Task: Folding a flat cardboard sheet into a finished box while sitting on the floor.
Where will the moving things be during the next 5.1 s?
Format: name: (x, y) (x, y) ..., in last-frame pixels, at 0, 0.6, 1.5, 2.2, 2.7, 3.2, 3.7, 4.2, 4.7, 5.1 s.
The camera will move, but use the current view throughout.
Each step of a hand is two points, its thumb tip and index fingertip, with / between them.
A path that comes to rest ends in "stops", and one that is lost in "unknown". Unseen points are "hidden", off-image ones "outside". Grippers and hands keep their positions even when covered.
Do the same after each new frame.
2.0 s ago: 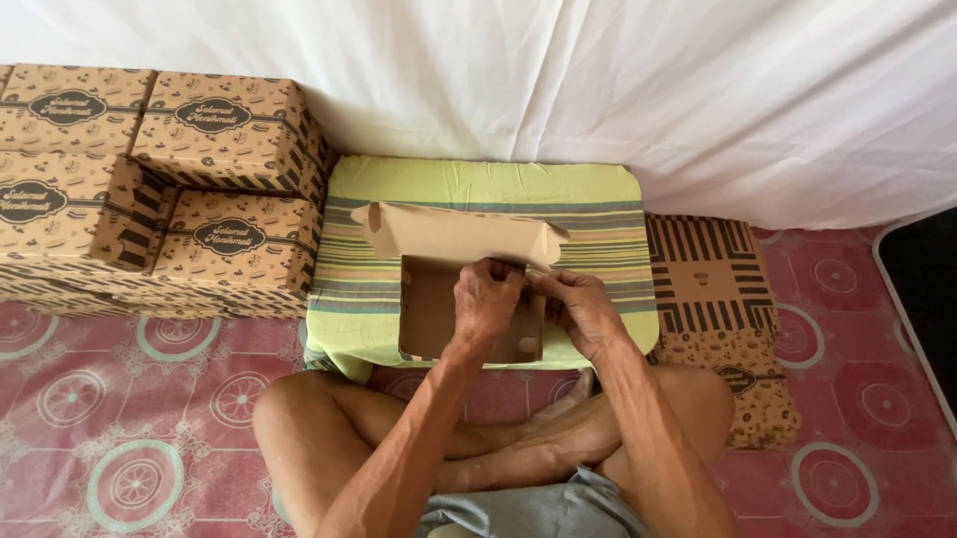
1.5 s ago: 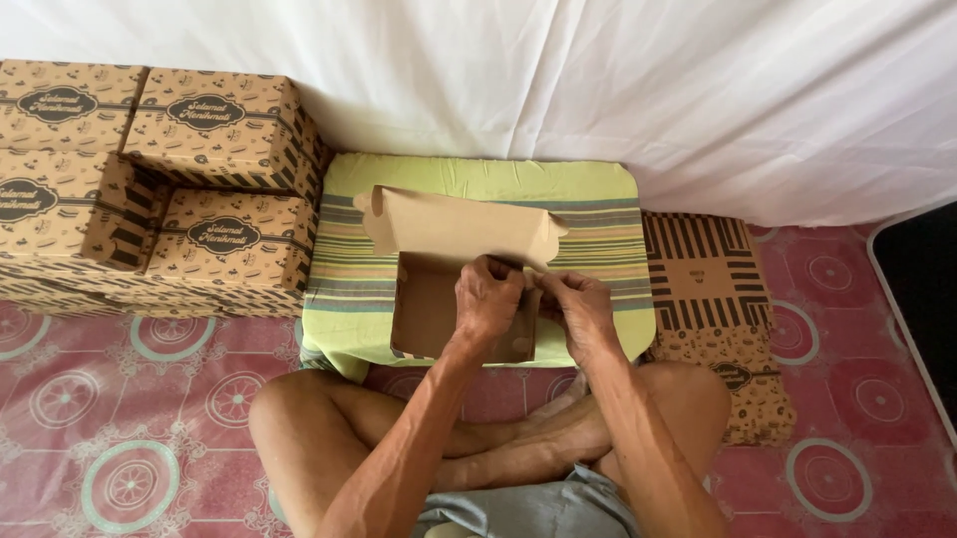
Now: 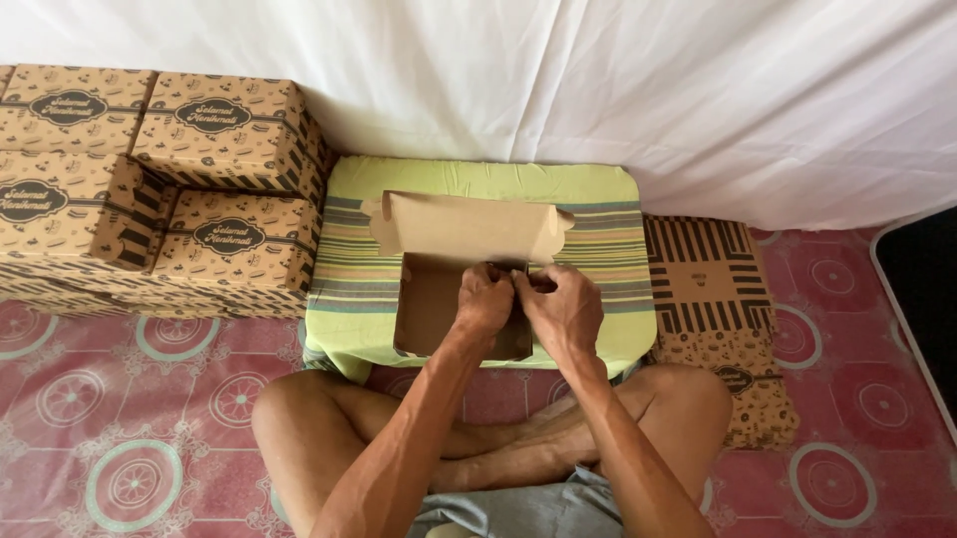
patterned brown cardboard box: (465, 276) (480, 278) (476, 278) (479, 277) (477, 277) (480, 275) (480, 273) (491, 269) (482, 276) (482, 276)
left hand: (509, 276)/(510, 280) (457, 286)/(460, 296) (415, 287)/(411, 297) (416, 287)/(412, 296) (411, 288)/(410, 296) (416, 286)/(414, 294) (418, 288)/(414, 293) (428, 294)/(419, 321) (360, 271)/(371, 260) (383, 257)/(370, 218)
right hand: (520, 275)/(529, 285) (537, 273)/(546, 286) (526, 277)/(548, 302) (530, 280)/(548, 299) (529, 278)/(546, 298) (532, 277)/(543, 296) (535, 281)/(546, 295) (551, 265)/(569, 294) (591, 244)/(593, 226) (572, 227)/(583, 190)

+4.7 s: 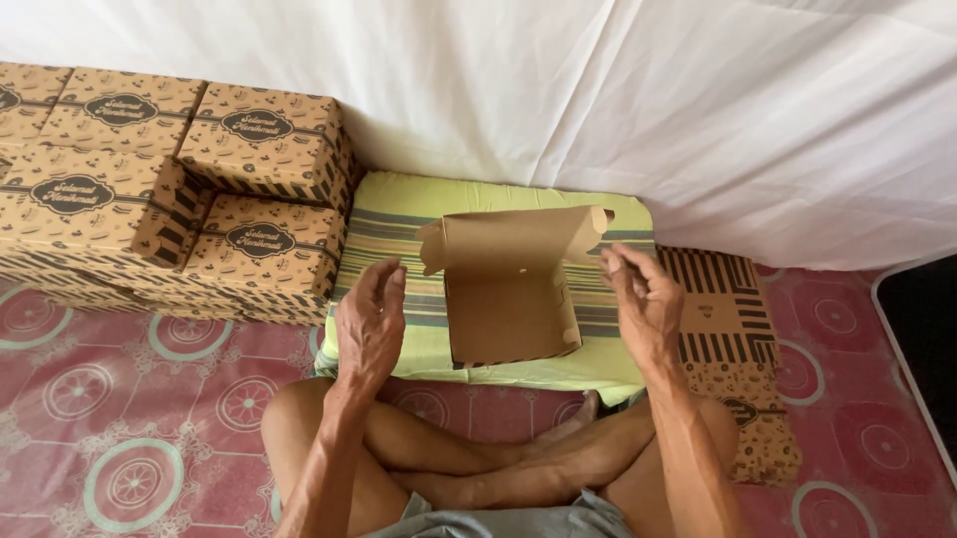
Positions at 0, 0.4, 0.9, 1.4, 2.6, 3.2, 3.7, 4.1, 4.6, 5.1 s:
patterned brown cardboard box: (510, 285) (510, 285) (514, 286) (519, 295) (509, 273) (534, 282) stops
left hand: (394, 272)/(403, 264) (420, 260)/(410, 223) (463, 281)/(443, 233) (436, 262)/(436, 226) (422, 236)/(427, 235) (467, 303)/(463, 279) (463, 305)/(463, 288) (459, 301)/(461, 296) (468, 304)/(472, 297) (471, 303)/(474, 297)
right hand: (613, 263)/(614, 247) (598, 245)/(610, 212) (582, 268)/(585, 246) (604, 247)/(602, 239) (527, 367)/(530, 339) (566, 312)/(552, 295) (491, 286)/(487, 277) (504, 294)/(493, 287) (508, 301)/(501, 297) (501, 307)/(500, 302)

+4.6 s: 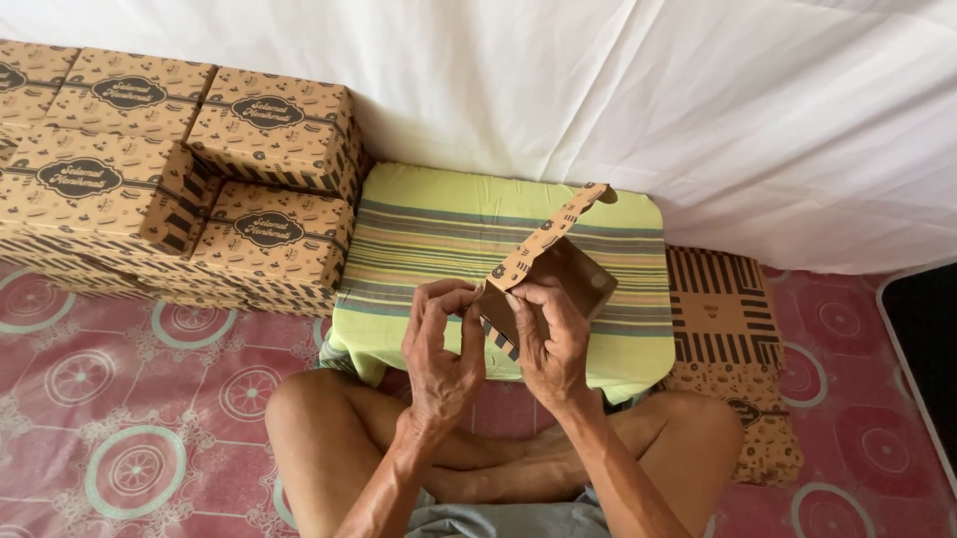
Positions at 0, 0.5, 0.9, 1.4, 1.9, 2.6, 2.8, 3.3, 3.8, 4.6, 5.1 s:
right hand: (516, 298)/(509, 294) (509, 304)/(508, 299) (507, 303)/(507, 299) (505, 305)/(504, 305) (510, 310)/(507, 306) (509, 311)/(505, 305) (508, 310)/(505, 304) (510, 303)/(508, 299) (507, 308)/(504, 311) stops

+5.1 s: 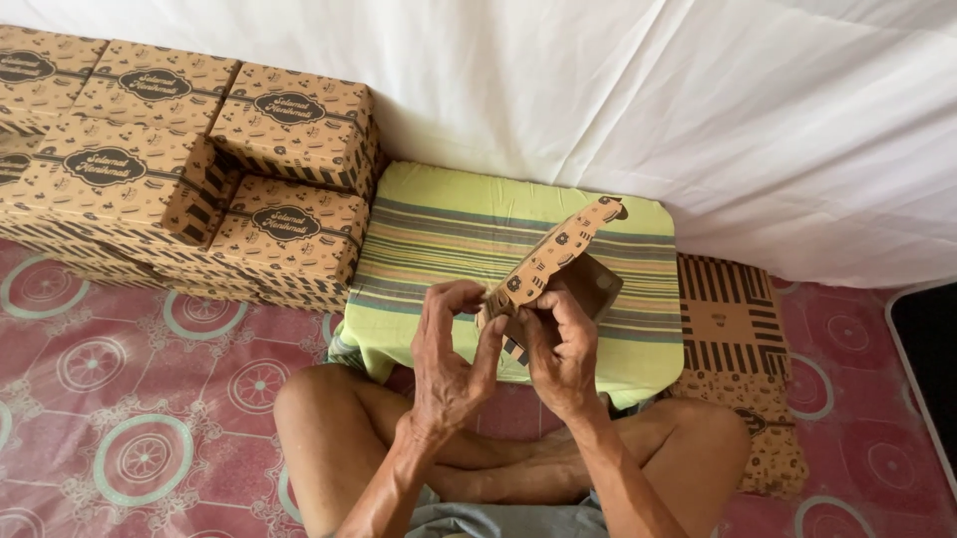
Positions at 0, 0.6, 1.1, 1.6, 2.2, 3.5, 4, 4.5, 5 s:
patterned brown cardboard box: (555, 279) (557, 282) (559, 284) (553, 289) (567, 299) (561, 298) (557, 299) (530, 255) (538, 264)
left hand: (504, 312)/(489, 288) (505, 316)/(493, 309) (495, 315)/(487, 307) (493, 320)/(490, 263) (498, 318)/(499, 268) (481, 311)/(494, 308) (483, 326)/(480, 309) (493, 333)/(494, 315) (486, 315)/(475, 280)
right hand: (520, 309)/(518, 317) (510, 314)/(513, 317) (502, 315)/(507, 321) (499, 315)/(501, 314) (505, 323)/(508, 314) (498, 309)/(499, 313) (498, 317)/(507, 321) (509, 312)/(510, 312) (507, 303)/(507, 305)

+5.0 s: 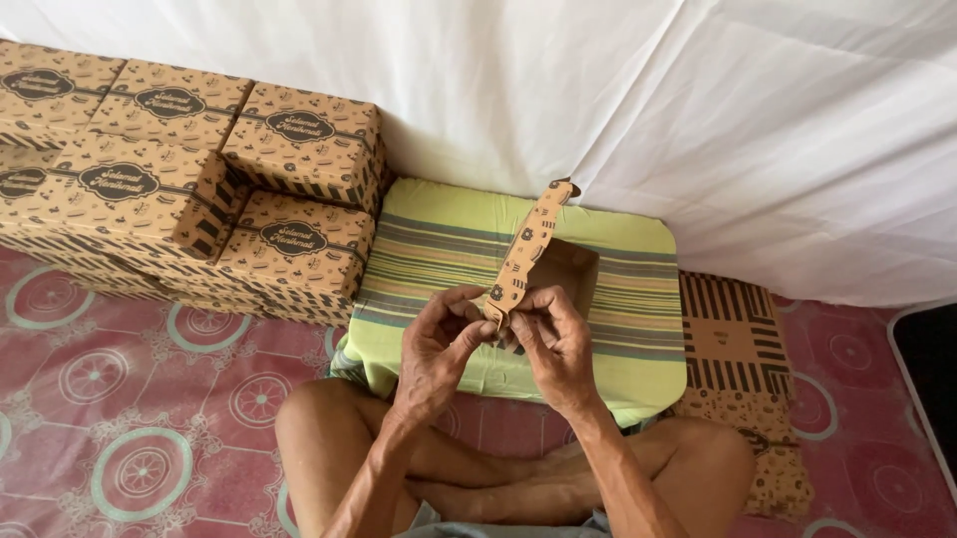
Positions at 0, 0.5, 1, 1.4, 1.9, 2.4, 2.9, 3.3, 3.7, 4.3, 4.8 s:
patterned brown cardboard box: (541, 273) (599, 315) (580, 316) (579, 313) (578, 311) (576, 310) (573, 307) (572, 300) (575, 302) (575, 298) (552, 316)
left hand: (489, 324)/(479, 289) (500, 301)/(520, 280) (512, 281)/(528, 281) (507, 286)/(520, 287) (508, 288)/(516, 287) (492, 286)/(504, 282) (489, 288)/(508, 291) (492, 293)/(508, 283) (490, 316)/(515, 287) (509, 335)/(514, 284) (490, 315)/(500, 286)
right hand: (511, 312)/(511, 314) (512, 308)/(510, 307) (529, 284)/(520, 287) (523, 288)/(517, 290) (519, 290)/(521, 285) (498, 300)/(510, 292) (498, 290)/(502, 300) (504, 289)/(505, 297) (500, 290)/(504, 308) (494, 287)/(504, 314) (582, 330)/(597, 306)

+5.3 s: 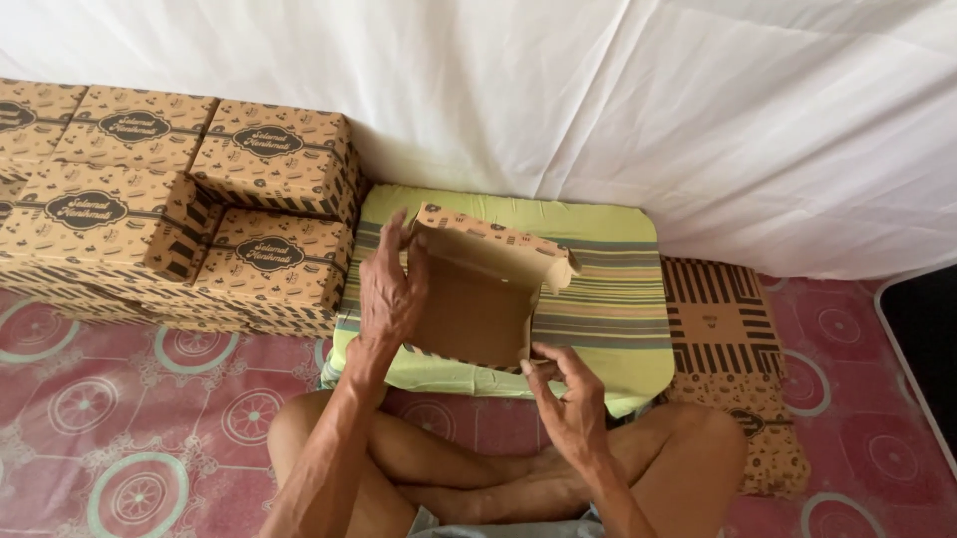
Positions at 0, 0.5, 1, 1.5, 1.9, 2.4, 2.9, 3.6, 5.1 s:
patterned brown cardboard box: (478, 288) (478, 288) (474, 291) (474, 290) (465, 292) (458, 287) stops
left hand: (422, 239)/(411, 209) (415, 220)/(418, 234) (403, 223)/(403, 227) (447, 283)/(429, 262) (535, 287)/(532, 280) (521, 286)/(527, 285) (515, 289)/(524, 292) (518, 297)/(522, 296) (520, 296)/(518, 304)
right hand: (524, 372)/(535, 349) (514, 372)/(523, 354) (570, 300)/(584, 277) (561, 268)/(562, 264) (553, 278)/(551, 276) (549, 283)/(545, 279) (549, 286)/(545, 285) (539, 290)/(536, 291) (543, 292)/(537, 290)

